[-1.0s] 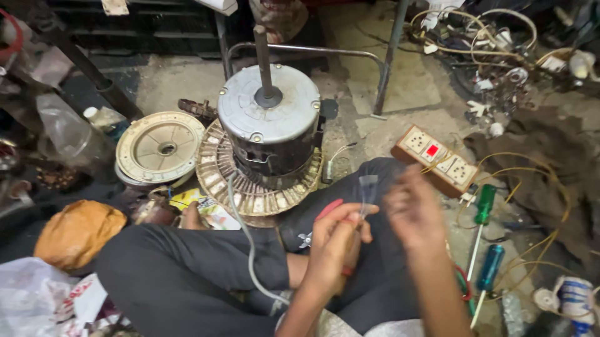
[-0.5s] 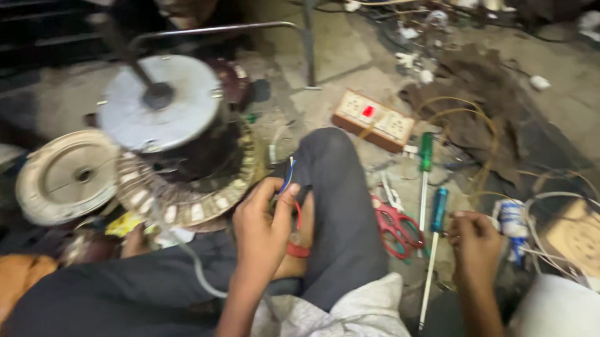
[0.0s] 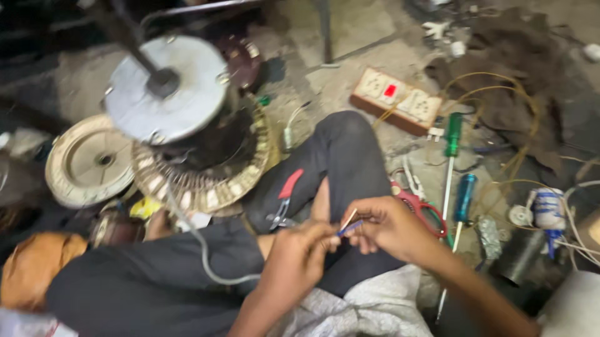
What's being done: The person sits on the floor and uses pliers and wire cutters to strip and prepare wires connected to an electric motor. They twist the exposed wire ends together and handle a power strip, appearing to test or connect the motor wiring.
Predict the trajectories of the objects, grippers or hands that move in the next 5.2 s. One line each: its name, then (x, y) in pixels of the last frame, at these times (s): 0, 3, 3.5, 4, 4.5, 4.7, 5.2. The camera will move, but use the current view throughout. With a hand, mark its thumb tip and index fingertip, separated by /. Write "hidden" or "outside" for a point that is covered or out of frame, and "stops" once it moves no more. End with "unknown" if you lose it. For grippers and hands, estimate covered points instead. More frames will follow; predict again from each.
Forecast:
red-handled wire stripper: (285, 198) outside outside outside outside outside outside
right hand: (352, 234)/(346, 234) outside outside outside outside outside outside

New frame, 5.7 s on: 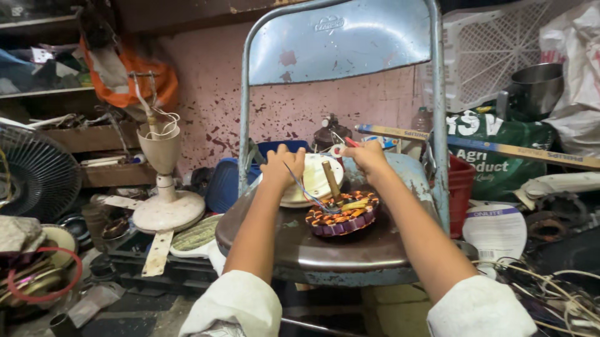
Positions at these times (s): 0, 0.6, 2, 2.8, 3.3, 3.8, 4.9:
red-handled wire stripper: (347, 142) (339, 153) (380, 135) (376, 134) (384, 125) hidden outside
white round ceiling fan cover: (309, 176) (289, 155) (300, 165) (303, 177) (299, 176) (299, 176) hidden
left hand: (310, 144)/(299, 157) (292, 126)/(279, 140) (329, 169)/(296, 159) (335, 181)/(301, 171) (259, 150)/(244, 152) outside outside
right hand: (336, 148)/(343, 145) (330, 165)/(329, 153) (363, 136)/(371, 139) (359, 137)/(367, 140) (379, 110)/(372, 128) unknown

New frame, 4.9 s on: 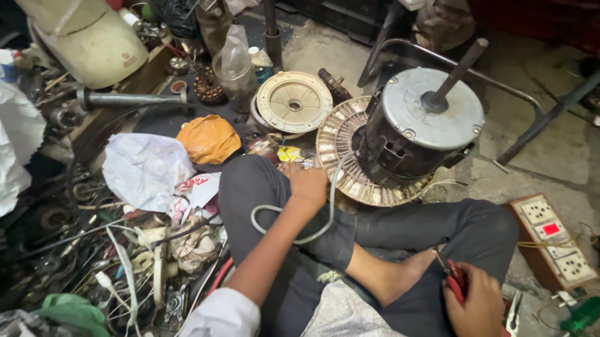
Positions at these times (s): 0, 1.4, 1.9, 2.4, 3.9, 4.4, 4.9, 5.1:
grey motor cable with coloured wire ends: (255, 215) (268, 250) (266, 257) (263, 255) (259, 237) (258, 236) (260, 229) (255, 220)
red-handled wire stripper: (451, 276) (463, 271) (452, 262) (451, 264) (439, 269) (435, 271) (441, 286) (441, 288)
left hand: (321, 183)/(317, 180) (429, 239)/(427, 227) (421, 236)/(421, 230) (419, 243)/(419, 226) (413, 216)/(411, 211) (419, 225)/(416, 219) (428, 272)/(407, 255) (425, 260)/(397, 247)
right hand: (447, 284)/(459, 264) (446, 287)/(488, 234) (439, 282)/(474, 229) (441, 285)/(474, 230) (423, 288)/(449, 233) (419, 284)/(442, 252) (425, 313)/(425, 273) (428, 317)/(418, 271)

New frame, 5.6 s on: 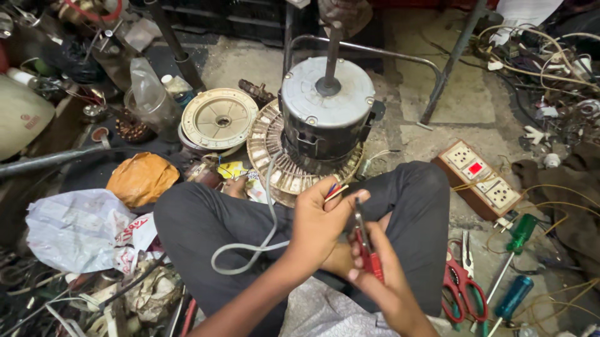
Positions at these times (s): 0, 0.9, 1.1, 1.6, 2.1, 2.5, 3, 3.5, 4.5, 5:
grey motor cable with coloured wire ends: (214, 260) (216, 257) (219, 260) (212, 252) (195, 228) (181, 207) (200, 217) (217, 239) (221, 241) (214, 236)
red-handled wire stripper: (366, 245) (385, 226) (384, 216) (374, 221) (376, 221) (388, 228) (375, 232) (392, 226) (378, 225) (377, 219)
left hand: (364, 196)/(338, 208) (361, 193)/(356, 186) (351, 191)/(354, 186) (350, 189)/(349, 180) (351, 192)/(352, 187) (357, 218)/(335, 206) (350, 208)/(328, 215) (359, 201)/(350, 200) (349, 187)/(346, 179) (353, 190)/(354, 180)
right hand: (352, 278)/(351, 238) (376, 250)/(393, 190) (382, 240)/(393, 185) (371, 244)/(388, 191) (373, 242)/(388, 202) (387, 260)/(381, 229) (370, 262)/(357, 224) (375, 253)/(376, 214) (364, 245)/(382, 195) (368, 237)/(390, 189)

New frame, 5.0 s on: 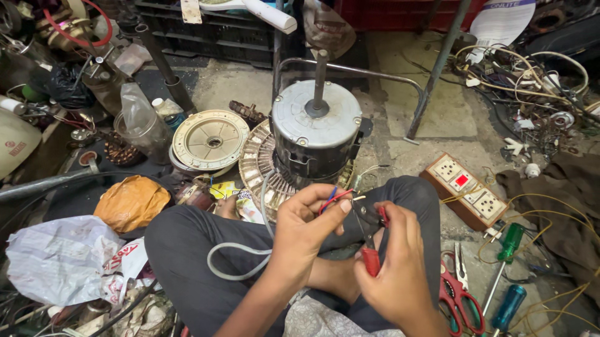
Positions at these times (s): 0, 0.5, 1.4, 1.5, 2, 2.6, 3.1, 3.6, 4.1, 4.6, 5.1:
grey motor cable with coloured wire ends: (208, 259) (192, 239) (209, 244) (209, 245) (216, 255) (212, 245) (211, 245) (207, 252) (214, 224) (229, 227) (222, 228)
red-handled wire stripper: (371, 234) (386, 238) (399, 235) (388, 243) (369, 240) (365, 231) (363, 227) (368, 229) (379, 237) (424, 232) hidden
left hand: (346, 206)/(346, 196) (358, 223)/(343, 215) (340, 191)/(339, 190) (342, 193)/(339, 190) (339, 197)/(337, 188) (336, 186)/(338, 190) (340, 187)/(344, 188) (347, 192)/(348, 192) (356, 205)/(324, 216) (353, 187)/(317, 204) (344, 182)/(345, 177)
right hand: (363, 253)/(382, 204) (382, 271)/(375, 235) (375, 259)/(386, 219) (370, 265)/(383, 222) (359, 261)/(371, 216) (356, 253)/(367, 207) (352, 249)/(369, 201) (359, 250)/(368, 219) (374, 265)/(360, 223) (410, 253)/(414, 229) (447, 265)/(477, 255)

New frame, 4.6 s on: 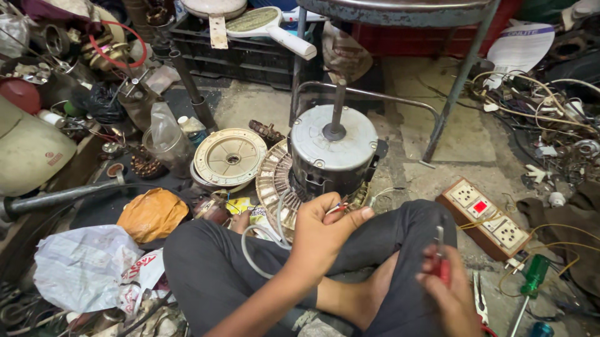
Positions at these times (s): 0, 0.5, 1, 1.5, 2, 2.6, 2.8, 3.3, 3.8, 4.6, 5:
grey motor cable with coloured wire ends: (245, 245) (237, 246) (222, 257) (323, 197) (295, 176) (319, 176) (321, 177) (321, 177) (315, 179) (378, 166) (377, 162)
left hand: (368, 212)/(331, 226) (358, 205)/(360, 200) (315, 229)/(308, 219) (317, 218)/(296, 167) (286, 194)/(271, 173) (302, 176)/(303, 166) (304, 171)/(307, 165) (307, 171)/(311, 166) (306, 179)/(304, 173) (389, 194)/(376, 173) (393, 196)/(372, 174)
right hand: (426, 281)/(430, 256) (465, 295)/(499, 287) (341, 256)/(340, 234) (363, 186)/(357, 180) (409, 181)/(408, 172) (405, 152)/(427, 149) (382, 153)/(401, 144) (329, 174)/(333, 170) (368, 188)/(360, 183) (437, 165)/(436, 157) (425, 164)/(422, 156)

